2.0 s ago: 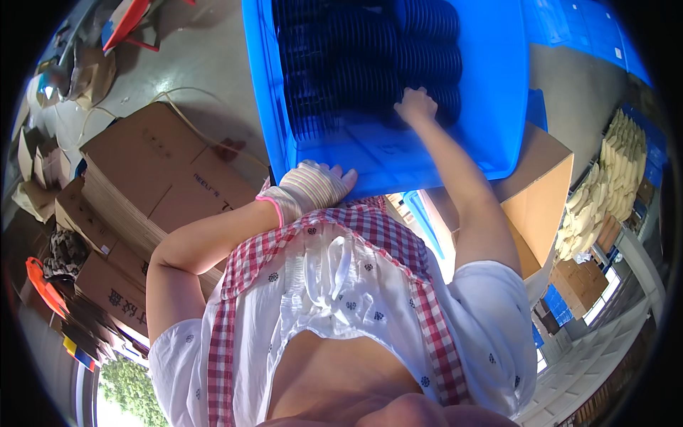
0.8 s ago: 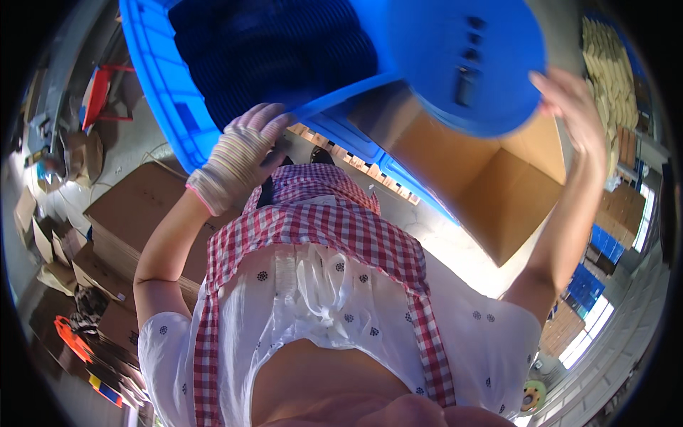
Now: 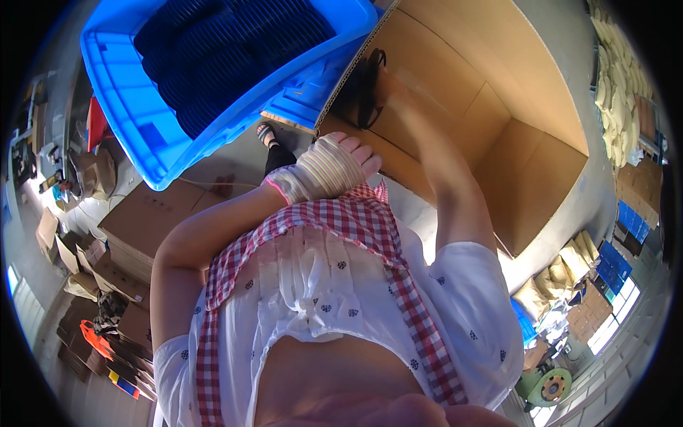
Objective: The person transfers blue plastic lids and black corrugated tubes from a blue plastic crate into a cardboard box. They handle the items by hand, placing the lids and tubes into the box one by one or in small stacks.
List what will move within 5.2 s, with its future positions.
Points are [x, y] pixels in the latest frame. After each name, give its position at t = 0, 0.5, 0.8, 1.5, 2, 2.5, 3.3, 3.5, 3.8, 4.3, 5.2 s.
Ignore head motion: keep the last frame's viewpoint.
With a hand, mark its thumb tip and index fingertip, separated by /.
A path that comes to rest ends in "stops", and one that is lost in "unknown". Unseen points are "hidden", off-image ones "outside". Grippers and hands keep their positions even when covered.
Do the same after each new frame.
stack of blue plastic reel discs: hidden hidden hidden hidden [289, 45] [319, 50] [322, 52] [315, 55] [302, 48] outside [370, 100]
left hand: [359, 170]/[371, 160] [365, 178]/[378, 168] [366, 170]/[380, 162] [348, 173]/[368, 166] [232, 87]/[233, 63] [291, 100]/[300, 95] [297, 101]/[303, 97] [297, 97]/[302, 94] [295, 74]/[300, 84] [282, 81]/[288, 88] [260, 80]/[265, 77]
right hand: [376, 93]/[384, 76] [373, 102]/[375, 94] [357, 111]/[358, 103] [365, 101]/[368, 88] [447, 26]/[429, 31] [296, 58]/[304, 41] [299, 56]/[307, 49] [299, 54]/[309, 48] [309, 33]/[317, 28] outside/[504, 6] [380, 95]/[380, 85]

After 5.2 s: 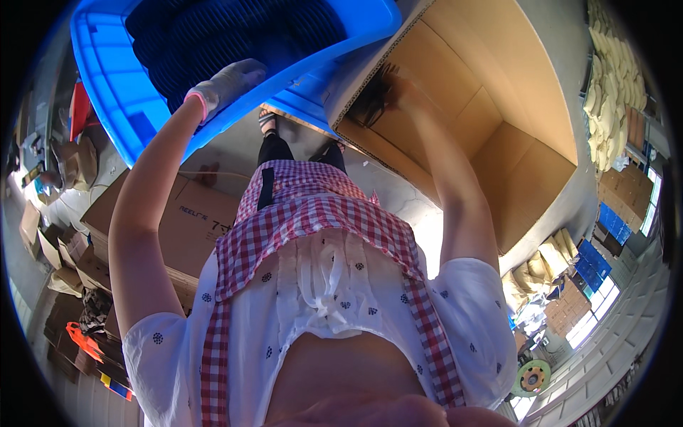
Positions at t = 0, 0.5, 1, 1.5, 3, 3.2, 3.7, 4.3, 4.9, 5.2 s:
stack of blue plastic reel discs: hidden hidden hidden [339, 46] outside outside [423, 111] [386, 94] hidden hidden
left hand: [261, 74]/[266, 69] [286, 76]/[291, 75] [297, 82]/[302, 79] [316, 86]/[320, 84] [292, 73]/[306, 62] [287, 69]/[303, 55] [266, 81]/[259, 61] [270, 90]/[262, 65] [300, 110]/[291, 74] [319, 128]/[320, 88]
right hand: [383, 93]/[383, 81] [407, 105]/[404, 97] [327, 2]/outside [327, 32]/[341, 19] outside [489, 7]/[481, 3] [447, 111]/[451, 116] [396, 103]/[400, 95] outside [337, 18]/[345, 6]

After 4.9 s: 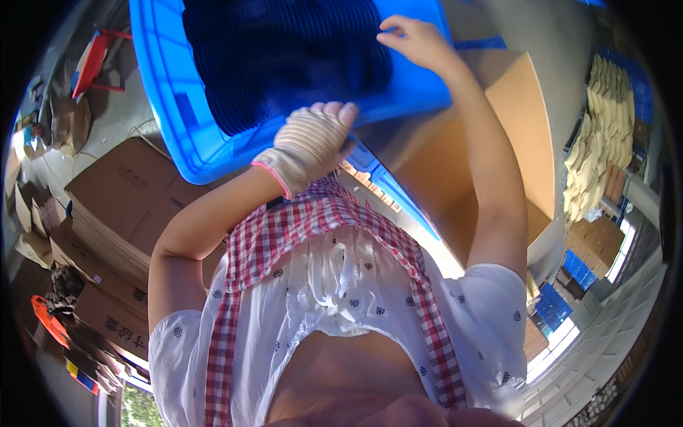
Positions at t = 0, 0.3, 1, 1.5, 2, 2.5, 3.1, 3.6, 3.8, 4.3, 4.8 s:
stack of blue plastic reel discs: hidden [375, 75] [379, 78] [396, 52] [478, 73] [441, 158] [403, 146] hidden hidden hidden hidden
blue plastic reel disc: hidden hidden hidden hidden hidden hidden hidden hidden hidden [376, 68] [478, 181]
left hand: [349, 142]/[350, 108] [359, 161]/[368, 127] [361, 162]/[368, 134] [353, 148]/[359, 121] [356, 104]/[352, 85] [352, 100]/[345, 83] [350, 105]/[343, 93] [356, 124]/[358, 96] [330, 148]/[337, 105] [275, 163]/[274, 133] [240, 140]/[242, 126]
right hand: [380, 35]/[386, 30] [377, 58]/[386, 48] [379, 64]/[388, 59] [424, 41]/[436, 40] [522, 105]/[522, 114] [459, 163]/[461, 169] [405, 155]/[403, 151] [442, 128]/[437, 125] [391, 47]/[388, 45] [380, 56]/[389, 59] [495, 183]/[502, 158]

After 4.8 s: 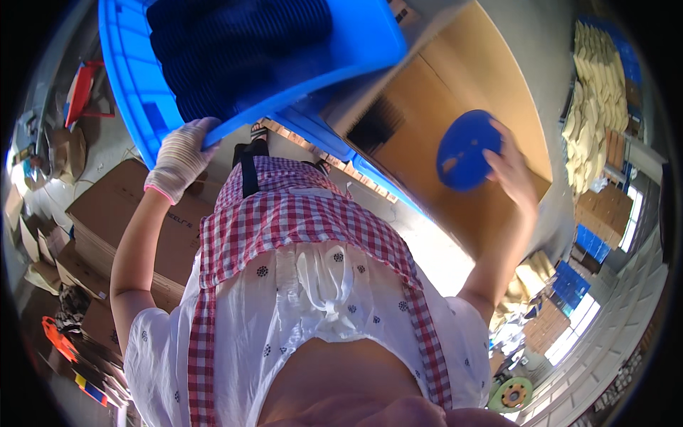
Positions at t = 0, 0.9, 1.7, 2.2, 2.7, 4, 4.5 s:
blue plastic reel disc: [470, 151] hidden hidden hidden hidden [407, 142] [407, 142]
stack of blue plastic reel discs: hidden hidden [298, 68] [298, 68] [309, 70] [492, 127] [477, 164]
left hand: [214, 138]/[216, 125] [236, 143]/[229, 119] [302, 158]/[295, 132] [305, 167]/[304, 133] [309, 165]/[307, 132] [269, 112]/[262, 95] [260, 100]/[248, 85]
right hand: [488, 149]/[492, 123] [271, 41]/[271, 23] [296, 58]/[305, 36] [305, 73]/[313, 53] [304, 58]/[315, 53] [523, 156]/[516, 149] [496, 184]/[491, 183]

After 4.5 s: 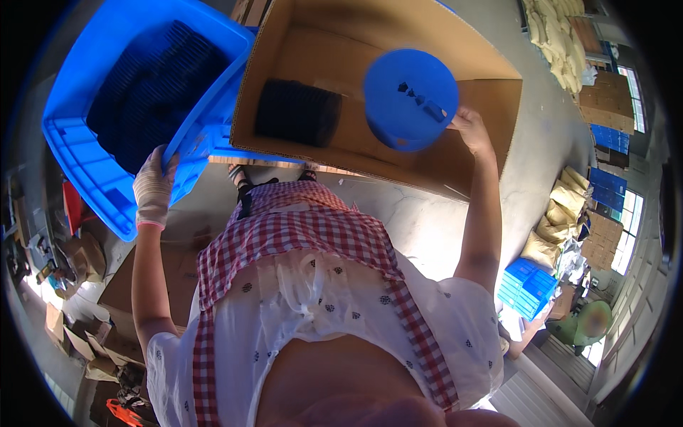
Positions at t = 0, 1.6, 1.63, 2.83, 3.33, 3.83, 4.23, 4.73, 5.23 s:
stack of blue plastic reel discs: [411, 99] [339, 99] [339, 99] [340, 127] [336, 125] [319, 122] stops
stack of blue plastic reel discs: hidden hidden hidden hidden hidden hidden [116, 164] [160, 139] [175, 141]
left hand: [175, 155]/[164, 148] [327, 75]/[305, 22] [328, 76]/[307, 23] [181, 194]/[184, 180] [189, 190]/[191, 176] [139, 197]/[139, 182] [127, 206]/[125, 192] [171, 132]/[168, 141] [181, 149]/[186, 156]
right hand: [443, 109]/[440, 111] [383, 123]/[381, 118] [384, 124]/[380, 118] [343, 121]/[360, 126] [347, 138]/[344, 139] [266, 65]/[258, 63] [175, 122]/[173, 105] [187, 133]/[186, 106] [190, 140]/[188, 117]

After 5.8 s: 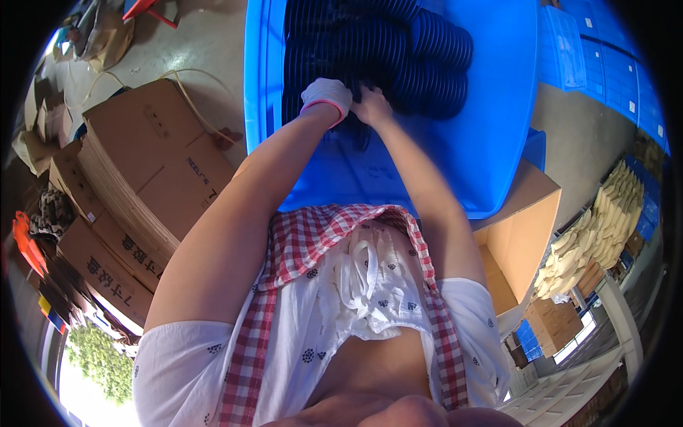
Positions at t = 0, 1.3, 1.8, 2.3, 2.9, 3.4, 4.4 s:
stack of blue plastic reel discs: [353, 111] [476, 134] [500, 250] [433, 223] [458, 247] hidden hidden
stack of blue plastic reel discs: hidden hidden hidden hidden hidden [366, 102] [389, 111]
left hand: [346, 89]/[333, 94] [425, 49]/[407, 22] [387, 114]/[388, 104] [355, 113]/[356, 111] [322, 121]/[334, 105] [295, 195]/[305, 179] [320, 208]/[329, 193]
right hand: [349, 101]/[362, 88] [507, 140]/[498, 120] [510, 273]/[515, 257] [436, 230]/[444, 221] [513, 212]/[514, 194] [366, 117]/[376, 101] [389, 103]/[404, 92]

